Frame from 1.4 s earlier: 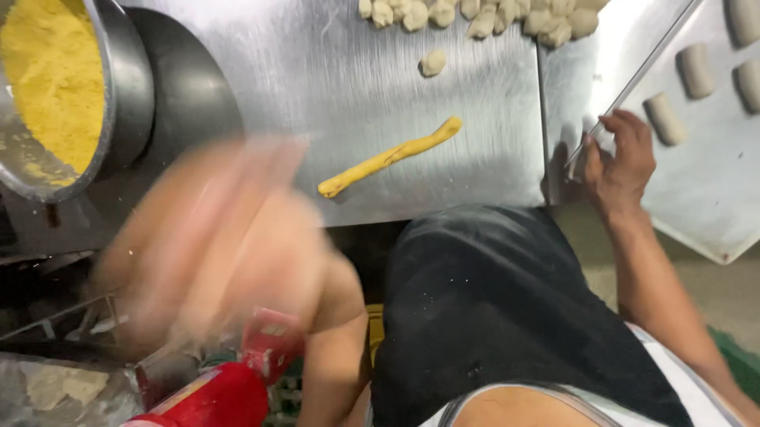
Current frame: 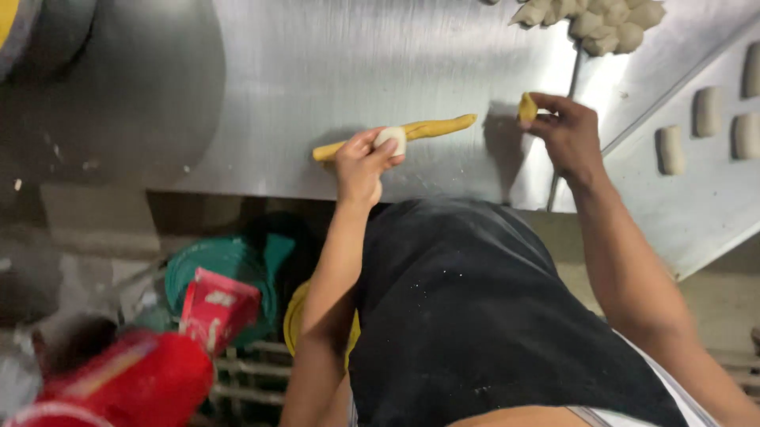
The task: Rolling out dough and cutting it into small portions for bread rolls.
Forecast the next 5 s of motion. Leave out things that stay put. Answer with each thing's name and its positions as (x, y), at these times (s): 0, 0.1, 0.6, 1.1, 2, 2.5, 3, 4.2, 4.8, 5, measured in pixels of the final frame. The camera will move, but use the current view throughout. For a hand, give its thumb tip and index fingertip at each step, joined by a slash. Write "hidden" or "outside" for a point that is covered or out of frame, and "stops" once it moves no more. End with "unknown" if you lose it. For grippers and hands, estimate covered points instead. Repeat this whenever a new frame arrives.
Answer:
white dough piece: (391, 141) (417, 123) (566, 146) (547, 137) (538, 139) (533, 140) (545, 136) hidden hidden (506, 120)
small yellow filling piece: (527, 109) (522, 116) (574, 147) (552, 137) hidden hidden hidden hidden hidden hidden
left hand: (393, 142)/(389, 129) (421, 122)/(420, 112) (575, 144)/(577, 130) (547, 133)/(543, 129) (482, 140)/(482, 133) (540, 124)/(544, 120) (545, 135)/(547, 122) (529, 142)/(540, 122) (393, 176)/(383, 171) (370, 155)/(363, 151)
right hand: (520, 122)/(523, 102) (518, 129)/(522, 106) (580, 141)/(587, 134) (570, 141)/(572, 135) (533, 99)/(564, 55) (555, 126)/(556, 117) (556, 135)/(561, 121) (549, 149)/(546, 130) (526, 73)/(588, 36) (481, 129)/(528, 90)

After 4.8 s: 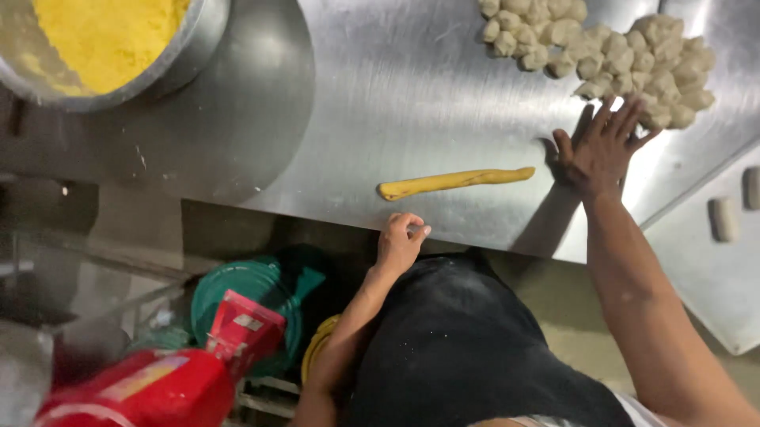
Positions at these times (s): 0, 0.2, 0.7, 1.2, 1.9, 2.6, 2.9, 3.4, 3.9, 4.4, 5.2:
white dough piece: hidden (532, 174) (578, 210) (624, 205) (641, 212) stops
white dough piece: hidden hidden hidden hidden hidden (485, 103) (344, 228) (350, 199) (517, 175) (530, 186) hidden
small yellow filling piece: hidden hidden hidden hidden hidden hidden hidden (480, 159) (518, 183) (530, 186) hidden
long yellow filling rope: (457, 180) (457, 180) (457, 180) (457, 180) (457, 180) (457, 180) (389, 179) (399, 175) stops
left hand: (428, 228)/(418, 224) (406, 209)/(400, 206) (446, 194)/(440, 189) (464, 195)/(458, 190) (551, 69)/(550, 56) (487, 123)/(474, 92) (345, 231)/(336, 222) (352, 206)/(346, 191) (514, 191)/(516, 170) (527, 187)/(512, 179) (513, 186)/(511, 174)
right hand: (552, 135)/(606, 103) (512, 184)/(554, 149) (581, 215)/(579, 204) (633, 222)/(652, 216) (676, 233)/(686, 229) (585, 177)/(591, 168) (467, 176)/(463, 162) (478, 167)/(477, 155) (529, 184)/(534, 176) (544, 198)/(546, 179) (548, 149)/(575, 126)

